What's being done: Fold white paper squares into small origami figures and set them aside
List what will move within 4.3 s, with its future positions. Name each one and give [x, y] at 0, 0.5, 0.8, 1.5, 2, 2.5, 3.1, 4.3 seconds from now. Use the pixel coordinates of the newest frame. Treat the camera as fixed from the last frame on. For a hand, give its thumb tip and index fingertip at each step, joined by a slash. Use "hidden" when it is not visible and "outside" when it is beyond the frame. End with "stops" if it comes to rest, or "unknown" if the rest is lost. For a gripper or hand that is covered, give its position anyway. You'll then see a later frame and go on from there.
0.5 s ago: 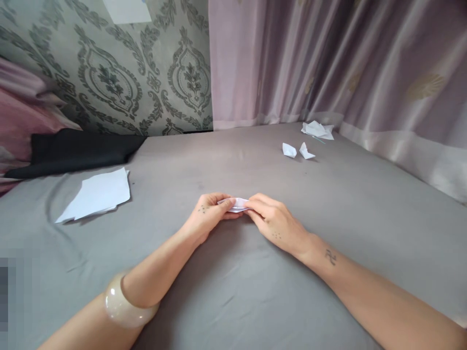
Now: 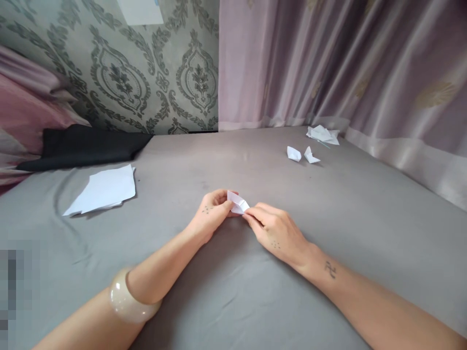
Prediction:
small white origami boat: [238, 203] [242, 193] [264, 170] [261, 161] [226, 189] [240, 203] [238, 206] [236, 207]
left hand: [237, 204]/[240, 196] [236, 187]/[235, 191] [233, 188]/[230, 192] [233, 181]/[230, 184] [227, 189]/[228, 185] [237, 195]/[242, 195] [233, 202]/[231, 212] [230, 210]/[230, 211]
right hand: [248, 216]/[245, 220] [250, 211]/[244, 210] [269, 183]/[265, 185] [266, 172]/[263, 174] [232, 211]/[229, 208] [241, 197]/[235, 198] [239, 204]/[242, 212] [240, 213]/[243, 210]

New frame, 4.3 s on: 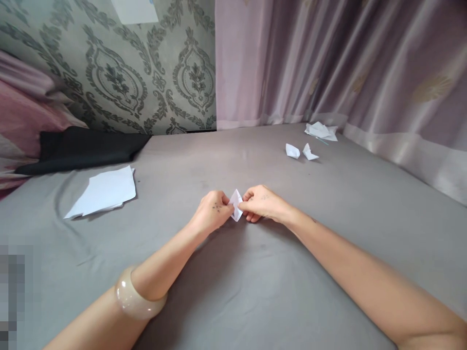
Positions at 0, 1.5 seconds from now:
left hand: [230, 208]/[230, 210] [233, 207]/[236, 201]
right hand: [240, 211]/[243, 208] [243, 222]/[242, 228]

